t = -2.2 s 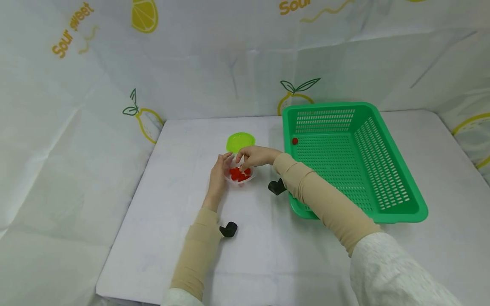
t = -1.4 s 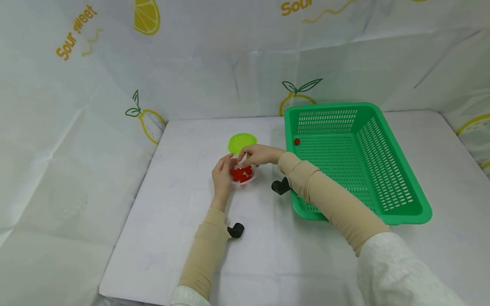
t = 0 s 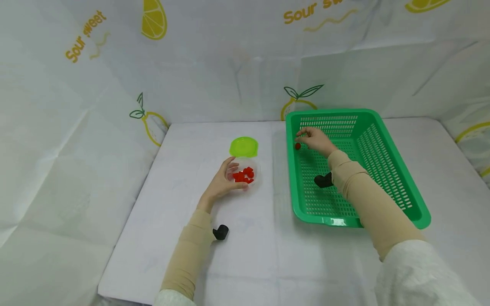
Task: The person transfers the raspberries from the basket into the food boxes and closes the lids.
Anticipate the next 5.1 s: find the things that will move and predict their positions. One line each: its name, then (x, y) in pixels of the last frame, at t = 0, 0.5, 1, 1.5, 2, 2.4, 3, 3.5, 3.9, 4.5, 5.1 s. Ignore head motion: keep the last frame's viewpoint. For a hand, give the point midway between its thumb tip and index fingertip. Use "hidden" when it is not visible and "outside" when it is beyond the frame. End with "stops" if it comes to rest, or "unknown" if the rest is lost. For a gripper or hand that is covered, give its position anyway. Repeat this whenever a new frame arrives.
red raspberry: (298, 146) (298, 146) (298, 146) (303, 148) (305, 139) (296, 134) (266, 138) (248, 153) (244, 164) hidden hidden
left hand: (247, 170) (246, 170) (246, 170) (246, 170) (246, 170) (247, 170) (246, 170) (246, 169) (247, 169) (243, 168) (230, 153)
right hand: (302, 137) (302, 144) (303, 149) (308, 152) (310, 142) (301, 137) (272, 141) (254, 156) (251, 166) (252, 166) (266, 132)

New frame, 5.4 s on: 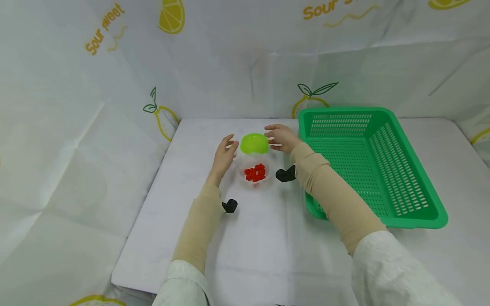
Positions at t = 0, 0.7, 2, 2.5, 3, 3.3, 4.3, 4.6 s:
lime green round lid: (255, 144) (255, 144) (255, 139) (249, 129) (246, 129) (251, 142) (250, 153) (251, 160)
left hand: (241, 138) (245, 142) (244, 139) (240, 129) (234, 131) (238, 142) (237, 154) (243, 159)
right hand: (272, 131) (277, 140) (273, 133) (271, 123) (268, 124) (274, 136) (273, 148) (272, 156)

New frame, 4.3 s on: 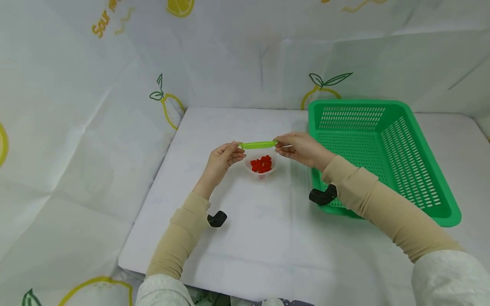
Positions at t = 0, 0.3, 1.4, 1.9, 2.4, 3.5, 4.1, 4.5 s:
lime green round lid: (259, 144) (259, 152) (261, 160) stops
left hand: (245, 145) (250, 151) (254, 156) (254, 155) (256, 156) (255, 155) (255, 149) (254, 150)
right hand: (282, 140) (281, 149) (282, 160) stops

